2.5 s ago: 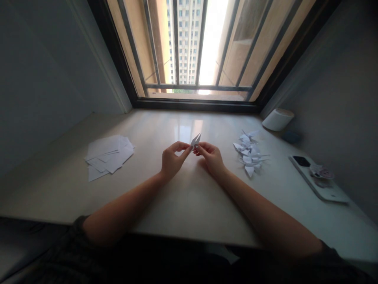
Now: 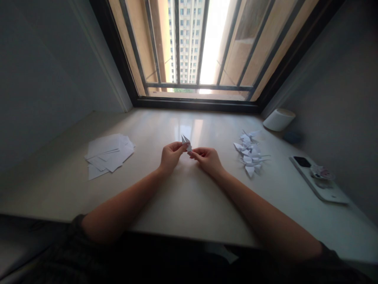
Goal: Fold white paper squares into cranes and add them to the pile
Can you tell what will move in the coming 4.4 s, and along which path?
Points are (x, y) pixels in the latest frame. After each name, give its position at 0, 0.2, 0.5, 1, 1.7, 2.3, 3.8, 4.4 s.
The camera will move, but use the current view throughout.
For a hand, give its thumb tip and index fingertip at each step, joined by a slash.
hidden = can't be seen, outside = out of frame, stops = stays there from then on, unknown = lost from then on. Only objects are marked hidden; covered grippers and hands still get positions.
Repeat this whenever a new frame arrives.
white folded paper crane: (187, 144) (187, 144) (186, 144) (186, 146) (187, 146) (189, 147) (192, 153) (192, 148)
right hand: (189, 153)/(189, 155) (189, 153)/(189, 155) (191, 151)/(189, 154) (190, 153)/(188, 151) (191, 154)/(189, 149) (192, 154)/(189, 152) (190, 154)/(192, 156) (194, 148)/(193, 146)

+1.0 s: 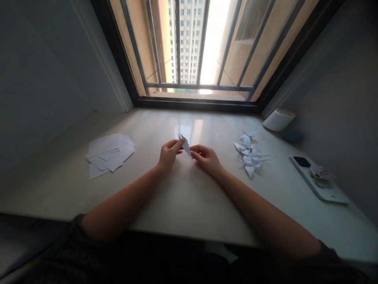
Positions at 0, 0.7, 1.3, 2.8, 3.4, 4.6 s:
white folded paper crane: (185, 146) (187, 146) (189, 147) (192, 153) (192, 148) (189, 144)
left hand: (185, 139)/(186, 144) (188, 142)/(189, 147) (190, 145)/(190, 152) (193, 146)/(193, 153) (190, 145)/(192, 148) (189, 143)/(191, 145)

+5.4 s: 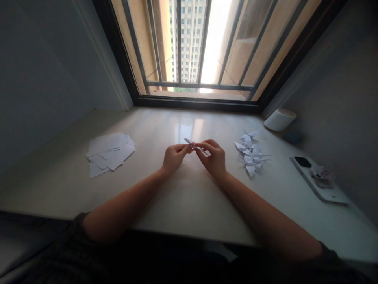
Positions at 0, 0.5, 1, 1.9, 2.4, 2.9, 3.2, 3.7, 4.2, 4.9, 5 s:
left hand: (193, 144)/(194, 148) (184, 139)/(187, 146) (188, 142)/(189, 151) (190, 143)/(191, 149) (193, 145)/(194, 147) (193, 145)/(194, 149) (192, 144)/(193, 148) stops
right hand: (198, 149)/(194, 145) (193, 156)/(186, 143) (191, 155)/(189, 149) (193, 150)/(191, 150) (195, 148)/(194, 146) (194, 148)/(194, 147) (194, 148)/(194, 143) stops

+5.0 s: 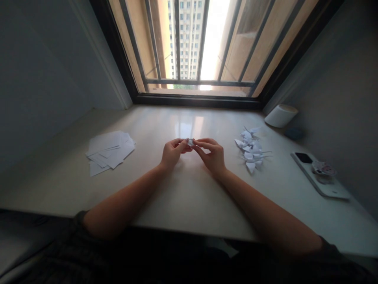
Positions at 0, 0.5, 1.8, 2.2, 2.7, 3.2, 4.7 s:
left hand: (189, 139)/(190, 144) (189, 139)/(190, 144) (191, 142)/(193, 144) (196, 148)/(195, 141) (196, 147)/(188, 137) (194, 145)/(190, 140) (192, 143)/(192, 141)

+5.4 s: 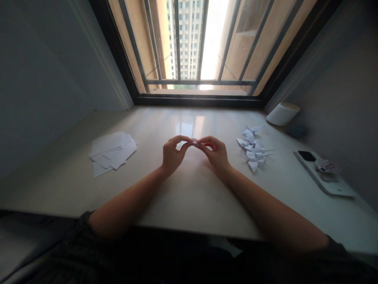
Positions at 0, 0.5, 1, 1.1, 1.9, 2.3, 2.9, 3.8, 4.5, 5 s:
left hand: (194, 142)/(192, 142) (194, 142)/(192, 140) (194, 142)/(191, 138) (194, 142)/(191, 138) (195, 145)/(195, 144) (198, 148)/(197, 147) (198, 150)/(197, 149) (199, 148)/(197, 149) (198, 147)/(196, 146) (196, 144)/(194, 143)
right hand: (197, 145)/(198, 144) (197, 144)/(198, 143) (198, 144)/(199, 141) (198, 144)/(199, 141) (199, 142)/(198, 139) (201, 140)/(198, 138) (201, 140)/(200, 142) (203, 140)/(200, 142) (200, 141)/(199, 142) (203, 138)/(201, 140)

